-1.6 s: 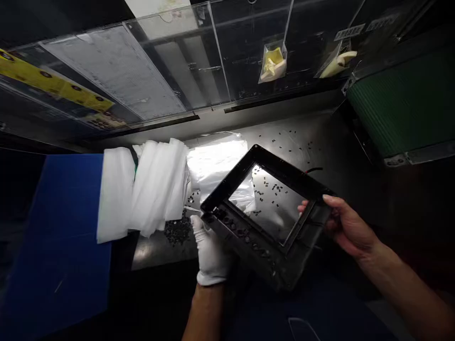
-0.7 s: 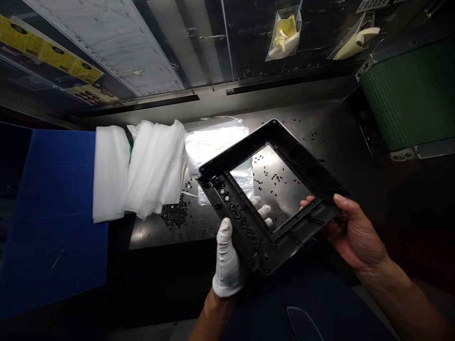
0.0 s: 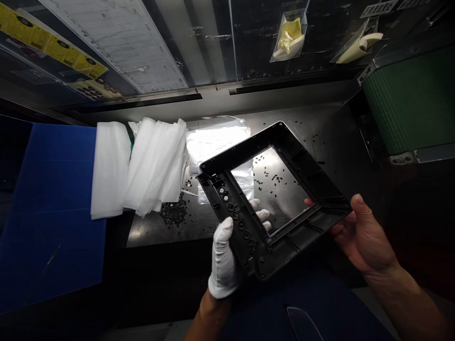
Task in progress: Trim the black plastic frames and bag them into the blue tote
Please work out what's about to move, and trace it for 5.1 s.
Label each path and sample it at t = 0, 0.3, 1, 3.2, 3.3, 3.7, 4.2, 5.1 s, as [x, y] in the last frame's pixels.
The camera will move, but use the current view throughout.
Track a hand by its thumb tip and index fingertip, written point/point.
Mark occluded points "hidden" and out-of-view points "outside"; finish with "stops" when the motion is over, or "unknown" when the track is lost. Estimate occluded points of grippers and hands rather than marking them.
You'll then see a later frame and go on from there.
black plastic frame: [274, 197] [269, 191] [261, 221] [266, 196] [269, 198] [255, 206] [253, 207] [258, 207]
red and black side cutters: [323, 159] [323, 159] [323, 159] hidden [320, 197] [290, 219] stops
left hand: [228, 216]/[248, 205] [228, 223]/[241, 200] [210, 205]/[239, 203] [242, 219]/[248, 201] [245, 217]/[251, 199] [243, 217]/[252, 200] [248, 213]/[251, 201] [252, 206]/[258, 200]
right hand: [352, 194]/[321, 200] [349, 185]/[320, 187] [326, 186]/[302, 185] unknown

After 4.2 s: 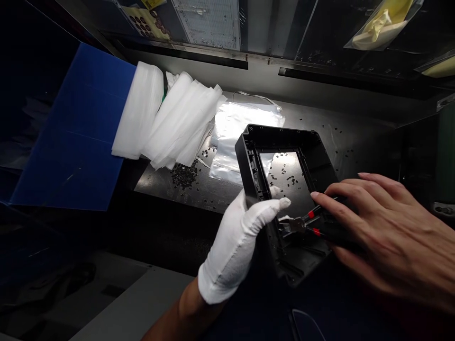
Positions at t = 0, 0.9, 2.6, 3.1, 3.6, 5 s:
black plastic frame: [287, 197] [292, 198] [302, 202] [306, 203] [305, 210] [313, 214]
red and black side cutters: [313, 224] [316, 226] hidden hidden [330, 232] [325, 237]
left hand: [283, 200]/[283, 190] [289, 195]/[290, 192] [292, 194]/[293, 192] [277, 193]/[284, 190] [281, 194]/[287, 196] [296, 201]/[296, 199]

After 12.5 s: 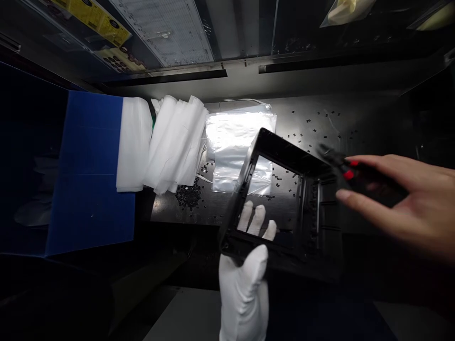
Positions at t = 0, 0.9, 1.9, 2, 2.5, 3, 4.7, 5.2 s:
black plastic frame: [282, 204] [261, 214] [185, 243] [179, 240] [186, 233] [197, 247] [195, 255] [190, 264]
red and black side cutters: [350, 169] [331, 197] hidden hidden [335, 202] stops
left hand: [260, 241]/[243, 211] [228, 240]/[220, 215] [143, 279]/[145, 258] [143, 280]/[146, 258] [200, 273]/[160, 251] [209, 304]/[187, 249] [156, 278]/[195, 255] [168, 256]/[200, 276]
right hand: [342, 188]/[351, 160] [329, 199]/[340, 195] [254, 185]/[254, 184] [252, 186]/[253, 183] [208, 196]/[195, 208] unknown

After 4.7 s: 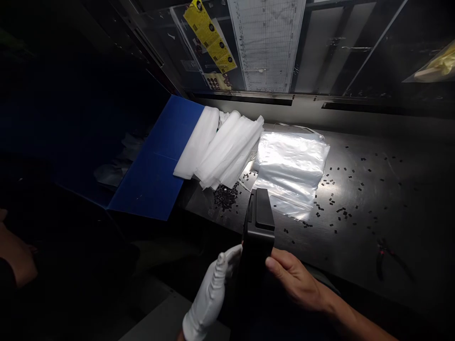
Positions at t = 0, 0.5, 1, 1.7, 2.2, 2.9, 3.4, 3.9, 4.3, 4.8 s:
black plastic frame: [257, 244] [252, 253] [277, 266] [314, 294] [322, 292] hidden hidden [282, 248] [281, 242] [274, 214]
left hand: [224, 251]/[250, 246] [240, 235]/[261, 267] [255, 246]/[274, 281] [278, 261]/[294, 260] [283, 262]/[301, 276] unknown
right hand: [268, 261]/[256, 274] [263, 319]/[264, 332] [287, 337]/outside [345, 339]/[313, 311] [369, 286]/[342, 259] [289, 213]/[288, 207] [294, 200]/[296, 196] [292, 207]/[294, 206] [292, 205]/[295, 205] [299, 189]/[299, 195]

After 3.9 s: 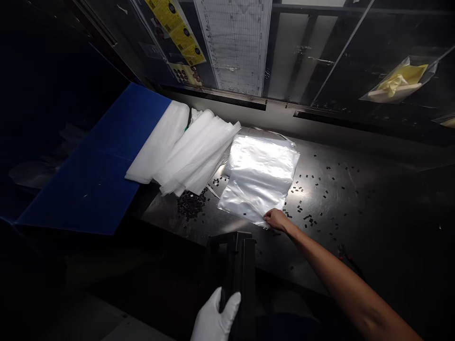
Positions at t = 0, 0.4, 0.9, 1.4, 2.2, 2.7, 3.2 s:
black plastic frame: [233, 279] [236, 267] [239, 228] [244, 222] [248, 222] stops
clear plastic bag: [259, 177] [259, 176] [258, 172] [258, 170] [260, 170] [267, 142] [257, 161]
left hand: [241, 286]/[244, 293] [250, 287]/[248, 296] [254, 255]/[246, 252] [261, 241]/[253, 240] [250, 201]/[251, 205] unknown
right hand: [262, 218]/[264, 216] [261, 216]/[265, 216] [268, 199]/[269, 205] [264, 207]/[272, 207] [282, 181]/[281, 184] [262, 169]/[272, 180] [270, 172]/[275, 176]

